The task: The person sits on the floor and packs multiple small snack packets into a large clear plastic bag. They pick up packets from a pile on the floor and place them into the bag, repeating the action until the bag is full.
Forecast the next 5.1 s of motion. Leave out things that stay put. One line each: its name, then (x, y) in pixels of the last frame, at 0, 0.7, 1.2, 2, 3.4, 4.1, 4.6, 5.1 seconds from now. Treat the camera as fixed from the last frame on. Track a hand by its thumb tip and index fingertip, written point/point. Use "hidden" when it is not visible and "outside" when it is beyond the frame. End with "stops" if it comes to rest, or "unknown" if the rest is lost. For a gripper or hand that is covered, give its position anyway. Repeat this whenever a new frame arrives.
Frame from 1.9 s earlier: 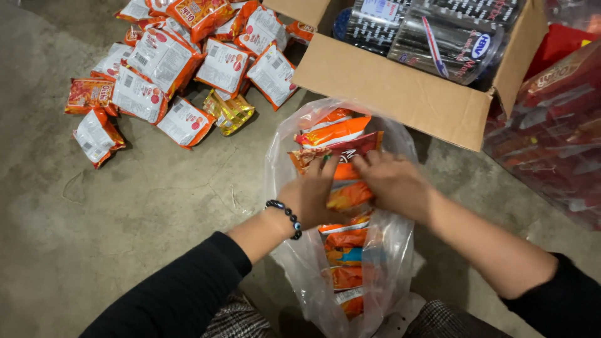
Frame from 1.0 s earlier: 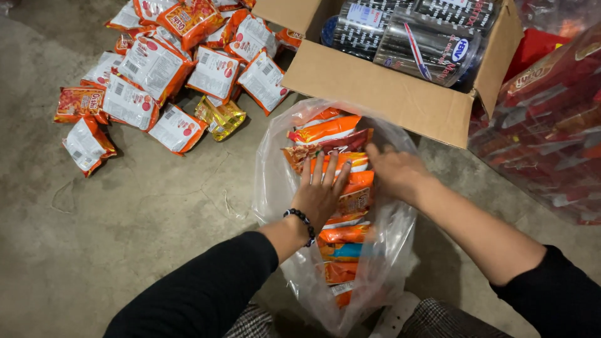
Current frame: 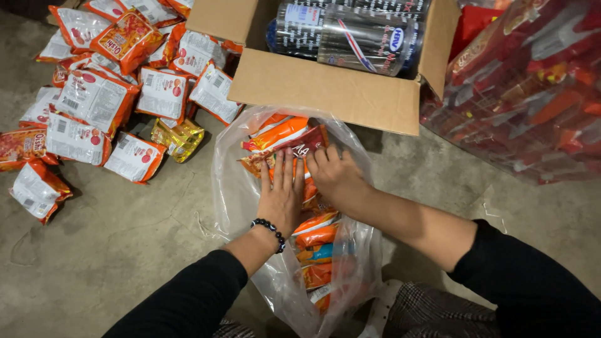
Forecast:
clear plastic bag: (299, 221) (299, 221) (299, 221) (299, 221) (299, 221) (299, 221) (254, 206) (268, 207)
orange and white snack packet: (134, 158) (134, 158) (134, 158) (140, 172) (133, 217) (57, 114) (256, 203) (282, 231)
orange and white snack packet: (96, 100) (96, 100) (96, 100) (96, 100) (112, 205) (22, 123) (275, 231) (276, 252)
orange snack packets: (308, 183) (305, 184) hidden hidden (276, 183) stops
left hand: (304, 199)/(299, 158) (313, 208)/(295, 162) (183, 174)/(163, 149) (118, 178)/(107, 177) (121, 225)/(135, 217) (94, 148)/(44, 109) (259, 330)/(278, 263) (266, 307)/(282, 300)
right hand: (318, 174)/(314, 153) (318, 182)/(303, 150) (243, 198)/(224, 158) (134, 142)/(114, 113) (141, 230)/(141, 186) (166, 166)/(163, 110) (299, 240)/(283, 207) (318, 260)/(286, 205)

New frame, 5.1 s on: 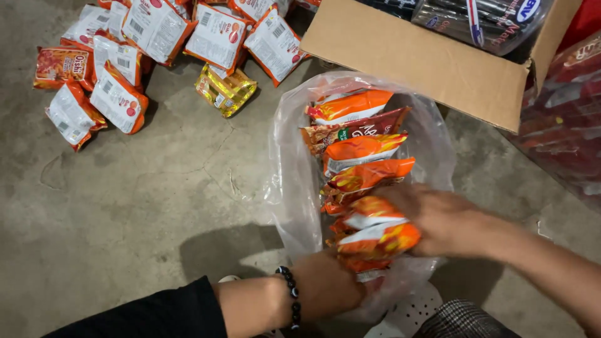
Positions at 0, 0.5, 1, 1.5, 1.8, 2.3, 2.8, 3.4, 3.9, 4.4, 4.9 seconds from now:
orange and white snack packet: (366, 216) (363, 212) (380, 201) (377, 210) (392, 203) (364, 207) stops
orange and white snack packet: (377, 241) (369, 233) (389, 229) (384, 231) (392, 226) (372, 235) stops
orange and white snack packet: (75, 115) (75, 115) (75, 115) (75, 115) (75, 115) (75, 115) (75, 115) (96, 132) (123, 147) (157, 172) (181, 167)
orange and white snack packet: (118, 98) (118, 98) (118, 98) (118, 98) (118, 98) (118, 98) (118, 98) (118, 98) (131, 115) (159, 152) (184, 152)
left hand: (346, 294)/(360, 288) (366, 251)/(372, 228) (352, 240)/(385, 207) (365, 235)/(379, 202) (387, 249)/(383, 193) (237, 108)/(217, 99) (121, 162)/(101, 155) (90, 139)/(70, 153) (142, 158)/(132, 150) (170, 171)/(151, 164) (199, 172)/(179, 144)
right hand: (411, 255)/(377, 188) (384, 236)/(357, 193) (439, 243)/(430, 204) (385, 245)/(383, 184) (400, 238)/(395, 179) (321, 152)/(293, 124) (257, 200)/(230, 183) (161, 139)/(165, 116) (152, 137)/(161, 126) (190, 185)/(195, 156) (197, 187)/(210, 143)

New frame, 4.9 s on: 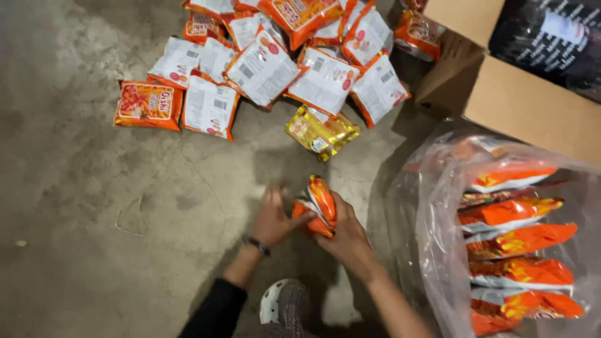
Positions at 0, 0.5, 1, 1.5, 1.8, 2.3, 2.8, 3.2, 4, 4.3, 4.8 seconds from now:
clear plastic bag: (502, 235) (502, 235) (502, 235) (502, 235) (502, 235) (502, 235) (529, 221) (526, 221) (548, 228) (525, 228) (529, 235)
orange and white snack packet: (306, 214) (317, 234) outside outside outside outside outside outside (585, 303) (561, 307) (521, 304)
orange and white snack packet: (322, 203) (353, 268) outside outside outside outside outside outside outside outside outside
left hand: (311, 213)/(286, 181) (299, 286)/(304, 177) outside outside outside outside outside/(587, 262) outside/(595, 271) outside/(533, 295) outside outside
right hand: (317, 234)/(335, 187) (360, 296)/(341, 210) outside (581, 337)/(559, 293) outside/(540, 304) outside/(567, 321) outside/(589, 298) outside/(600, 306) outside/(588, 273) outside/(579, 292) (539, 333)/(524, 297)

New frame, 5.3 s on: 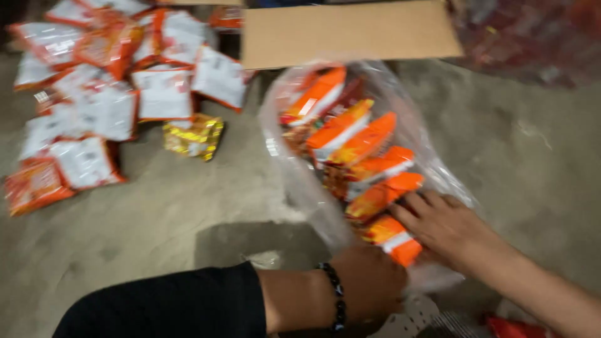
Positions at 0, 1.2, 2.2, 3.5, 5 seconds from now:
clear plastic bag: (366, 177) (349, 163) (349, 163) (349, 163) (337, 159)
orange and white snack packet: (385, 231) hidden hidden (384, 206) (384, 206)
orange and white snack packet: (402, 250) hidden hidden (407, 223) (407, 223)
orange and white snack packet: (163, 93) (166, 110) (175, 117) (378, 134) (454, 214)
orange and white snack packet: (105, 111) (120, 124) (150, 100) (340, 102) (343, 116)
left hand: (398, 307)/(388, 285) (120, 134)/(69, 119) (144, 111)/(145, 108) (354, 138)/(326, 57) (402, 257)/(436, 190)
right hand: (422, 252)/(394, 205) (174, 143)/(173, 122) (184, 107)/(198, 103) (406, 135)/(390, 111) (461, 290)/(454, 268)

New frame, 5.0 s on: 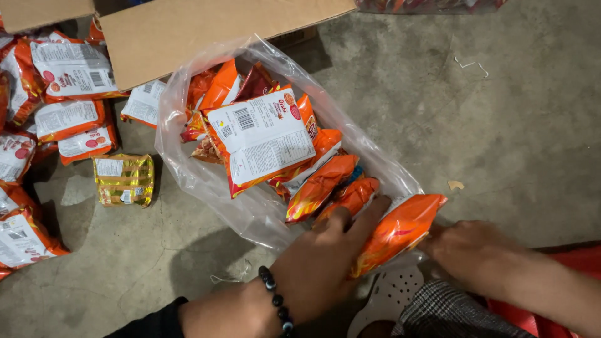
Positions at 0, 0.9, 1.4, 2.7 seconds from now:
clear plastic bag: (291, 160) (292, 158) (296, 160) (308, 176)
orange and white snack packet: (396, 233) (397, 238) (394, 236) (396, 245)
left hand: (362, 278)/(379, 196) (352, 278)/(349, 217) (374, 263)/(380, 223) (379, 276)/(388, 261)
right hand: (436, 273)/(426, 250) (452, 277)/(437, 271) (459, 266)/(438, 252) (455, 285)/(428, 267)

